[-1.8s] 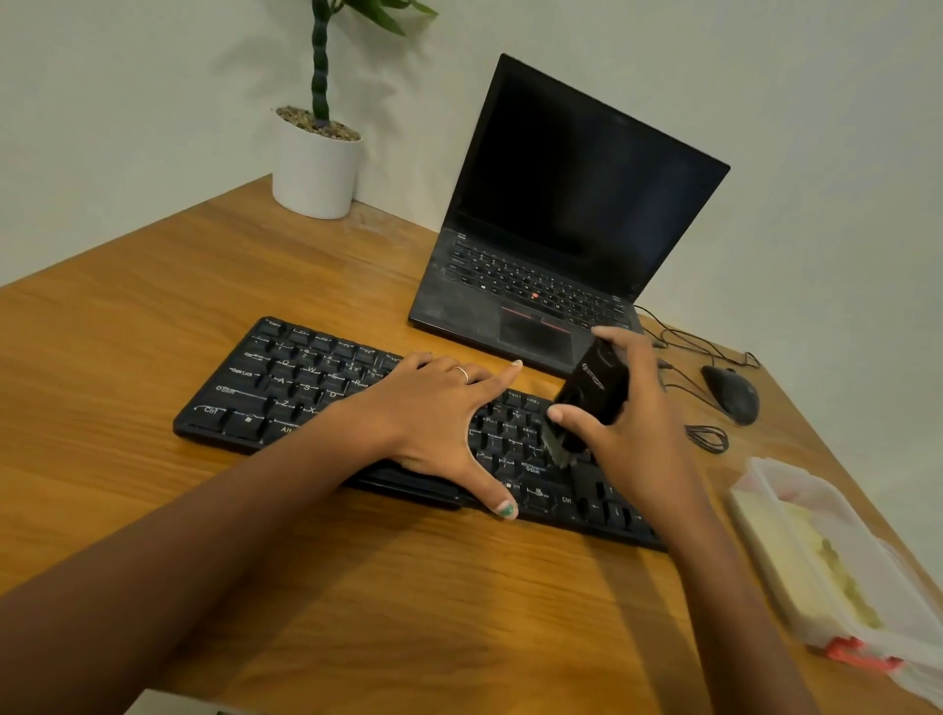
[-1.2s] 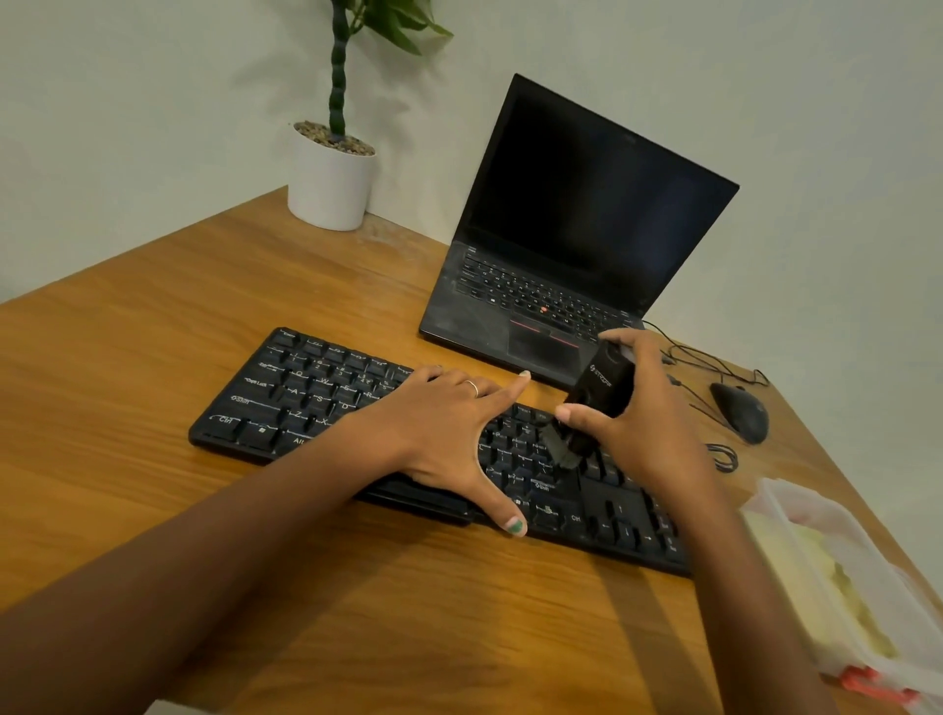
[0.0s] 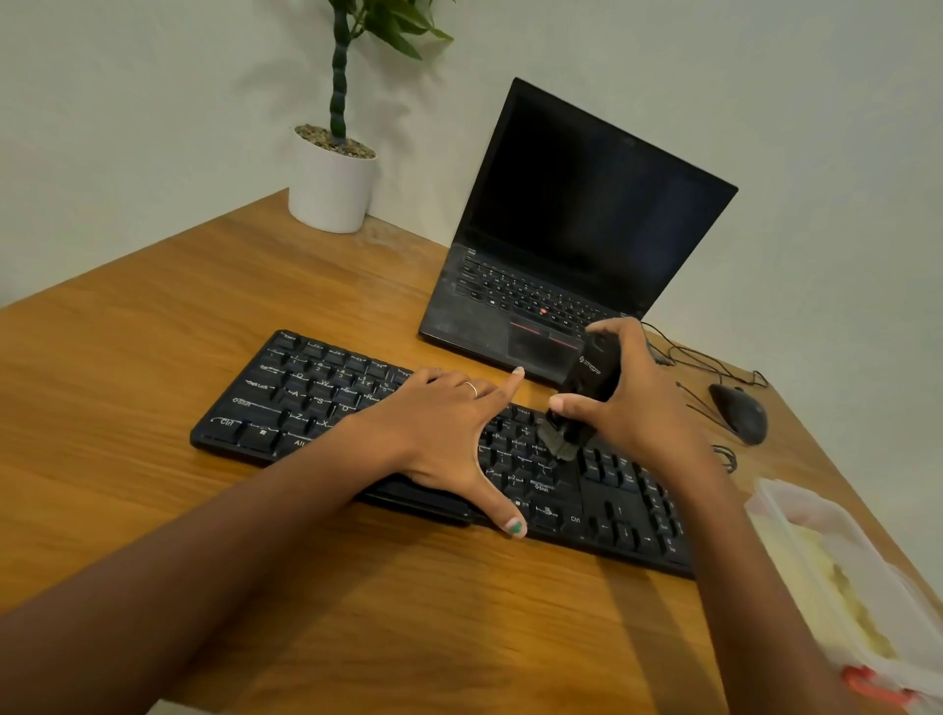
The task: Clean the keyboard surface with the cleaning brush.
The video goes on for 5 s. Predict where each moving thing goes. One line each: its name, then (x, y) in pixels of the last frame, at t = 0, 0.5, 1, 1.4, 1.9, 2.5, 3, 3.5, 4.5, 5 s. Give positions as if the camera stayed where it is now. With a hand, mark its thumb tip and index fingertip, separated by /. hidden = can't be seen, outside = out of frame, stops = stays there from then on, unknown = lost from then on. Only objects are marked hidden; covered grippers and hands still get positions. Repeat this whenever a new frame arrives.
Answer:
black cleaning brush: (586, 388) (566, 372) (598, 391) (605, 409) (599, 448) (611, 455) (620, 437) (601, 414) (590, 422) (576, 400)
right hand: (548, 394)/(585, 323) (529, 388)/(567, 309) (557, 392)/(615, 326) (560, 417)/(620, 341) (556, 468)/(600, 378) (570, 474)/(619, 390) (577, 445)/(636, 370) (555, 418)/(619, 347) (547, 431)/(591, 350) (535, 406)/(587, 333)

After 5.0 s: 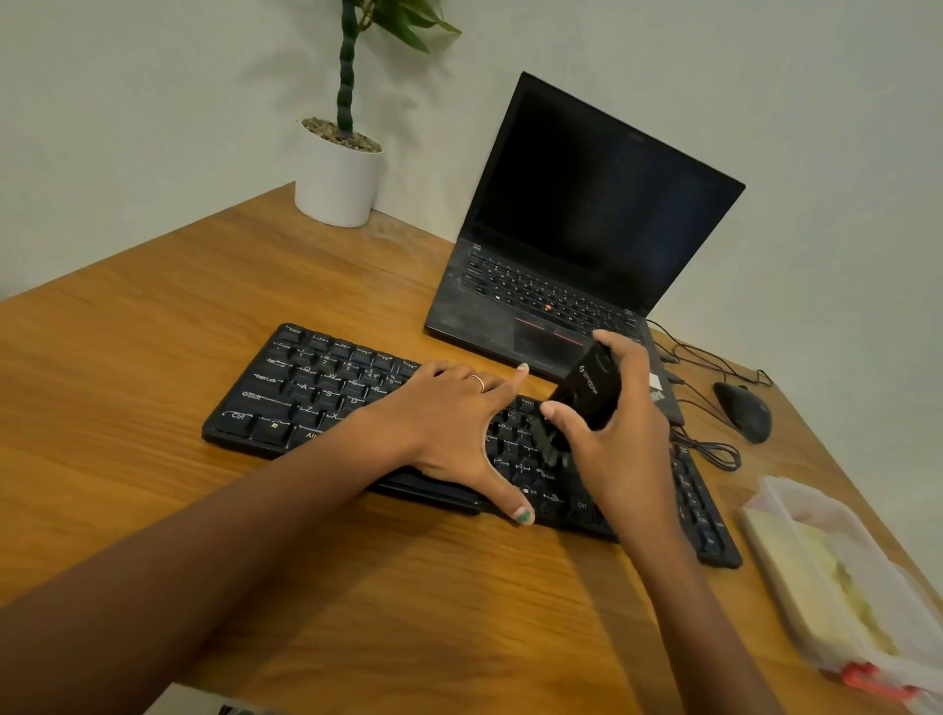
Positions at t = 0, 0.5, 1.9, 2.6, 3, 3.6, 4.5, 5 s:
black cleaning brush: (584, 395) (587, 377) (569, 355) (567, 363) (561, 366) (584, 397) (583, 399) (588, 409)
left hand: (528, 512)/(534, 357) (525, 511)/(533, 354) (530, 515)/(528, 332) (529, 512)/(527, 337) stops
right hand: (542, 401)/(595, 328) (553, 378)/(602, 312) (533, 362)/(573, 297) (533, 372)/(579, 301) (524, 377)/(567, 300) (552, 406)/(585, 330) (544, 407)/(588, 327) (545, 417)/(603, 337)

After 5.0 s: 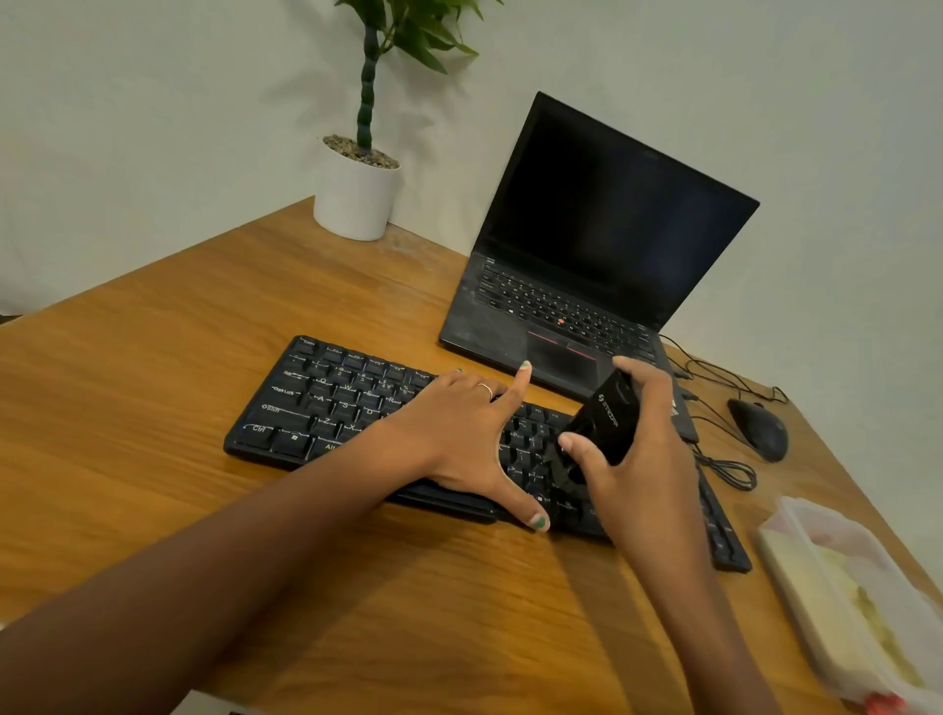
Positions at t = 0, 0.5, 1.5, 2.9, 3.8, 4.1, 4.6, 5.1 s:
black cleaning brush: (603, 425) (600, 449) (628, 448) (603, 397) (603, 409) (598, 407) (584, 382) (578, 396)
left hand: (543, 518)/(538, 356) (544, 518)/(538, 357) (542, 527)/(544, 369) (543, 540)/(549, 384) (545, 495)/(528, 390) (546, 496)/(526, 390) (545, 497)/(525, 390) (538, 504)/(525, 389)
right hand: (559, 431)/(617, 353) (557, 463)/(600, 377) (586, 456)/(651, 376) (564, 407)/(622, 325) (572, 414)/(607, 338) (563, 411)/(603, 332) (548, 391)/(596, 320) (546, 404)/(589, 330)

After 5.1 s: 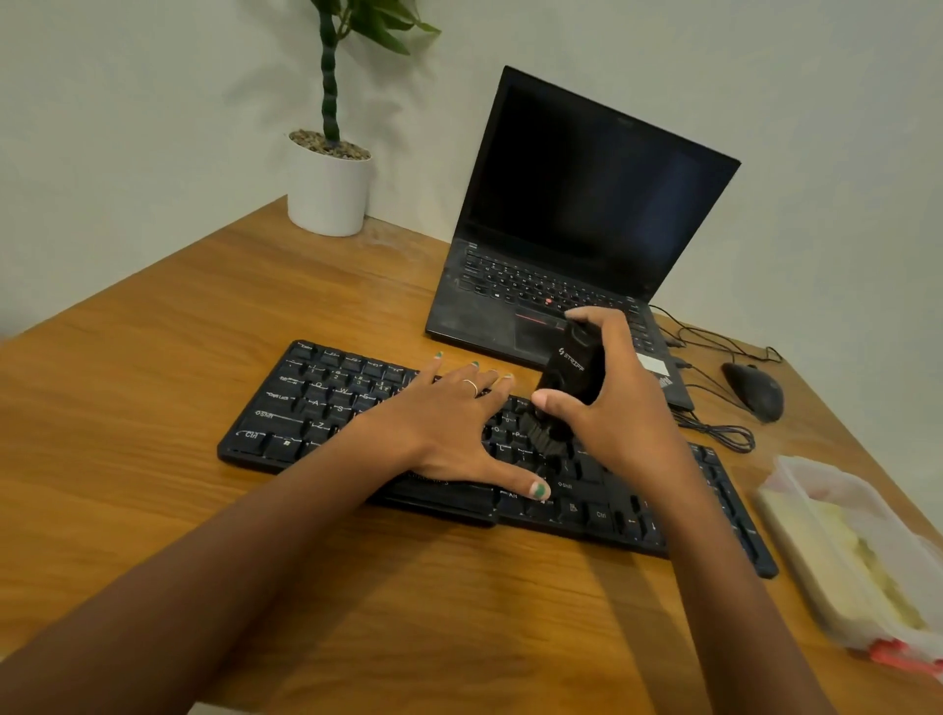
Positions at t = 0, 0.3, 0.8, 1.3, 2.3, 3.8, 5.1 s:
black cleaning brush: (567, 376) (568, 363) (556, 358) (563, 370) (568, 388) (580, 405) (588, 434)
left hand: (536, 487)/(515, 373) (534, 502)/(515, 373) (532, 501)/(513, 370) (528, 527)/(464, 443) (517, 515)/(466, 427) (524, 514)/(472, 409) (520, 512)/(464, 421)
right hand: (536, 387)/(573, 308) (534, 373)/(577, 299) (524, 371)/(561, 295) (534, 382)/(559, 305) (534, 404)/(566, 320) (547, 418)/(590, 327) (539, 445)/(595, 352)

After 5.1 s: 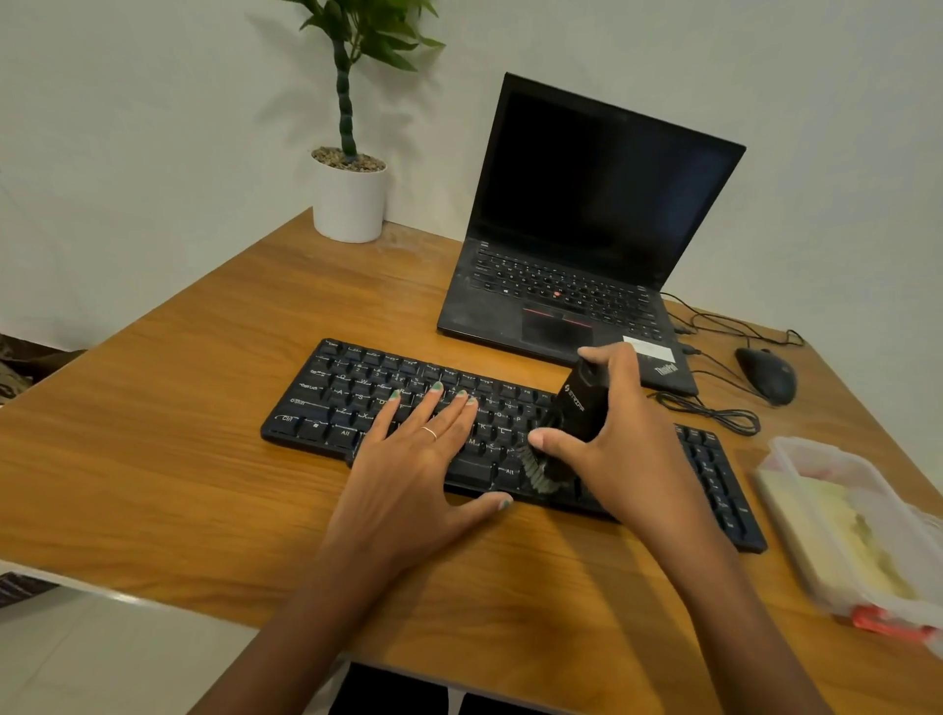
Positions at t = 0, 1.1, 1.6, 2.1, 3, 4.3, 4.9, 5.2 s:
black cleaning brush: (572, 417) (577, 401) (567, 427) (575, 410) (556, 404) (553, 395) (551, 381) (550, 376)
left hand: (514, 487)/(469, 409) (512, 490)/(468, 409) (511, 489)/(467, 407) (514, 496)/(472, 415) (512, 492)/(470, 409) (513, 493)/(470, 413) (516, 492)/(479, 385) (516, 490)/(479, 383)
right hand: (528, 428)/(577, 344) (534, 405)/(593, 333) (526, 429)/(577, 355) (530, 414)/(593, 345) (510, 407)/(572, 334) (531, 413)/(547, 328) (535, 393)/(549, 312) (535, 386)/(548, 309)

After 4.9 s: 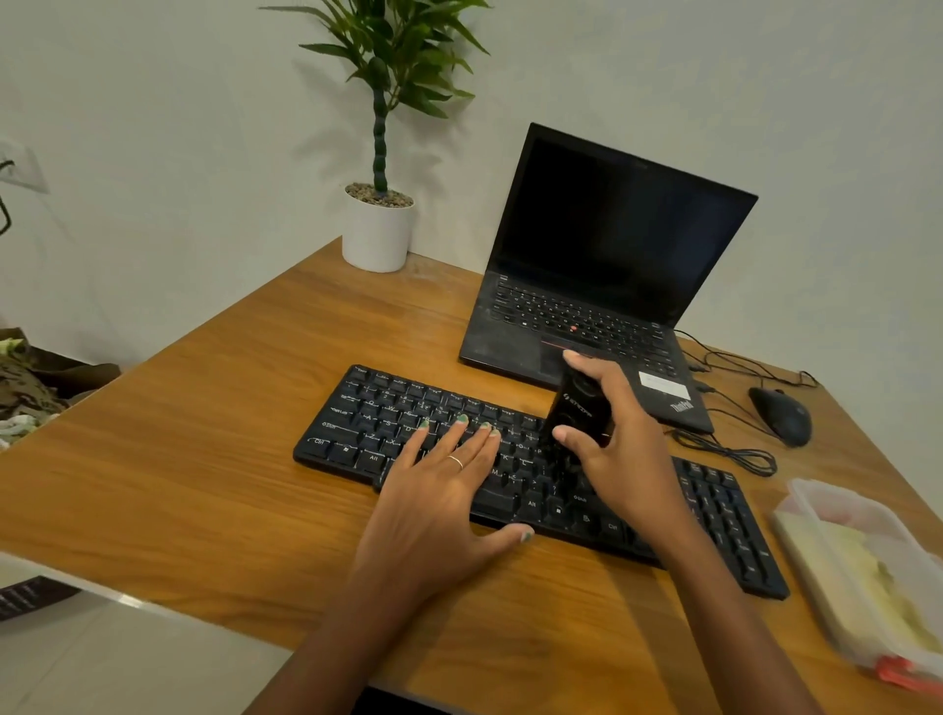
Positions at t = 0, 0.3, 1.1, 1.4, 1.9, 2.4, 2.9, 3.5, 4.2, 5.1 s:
black cleaning brush: (575, 414) (573, 409) (577, 384) (567, 372) (566, 380) (568, 406) (555, 420) (558, 408) (563, 411) (558, 425)
right hand: (558, 425)/(575, 348) (557, 418)/(572, 344) (549, 399)/(585, 336) (535, 381)/(578, 320) (536, 392)/(577, 328) (537, 417)/(577, 347) (525, 435)/(556, 355) (531, 419)/(562, 342) (535, 420)/(565, 343) (529, 433)/(549, 353)

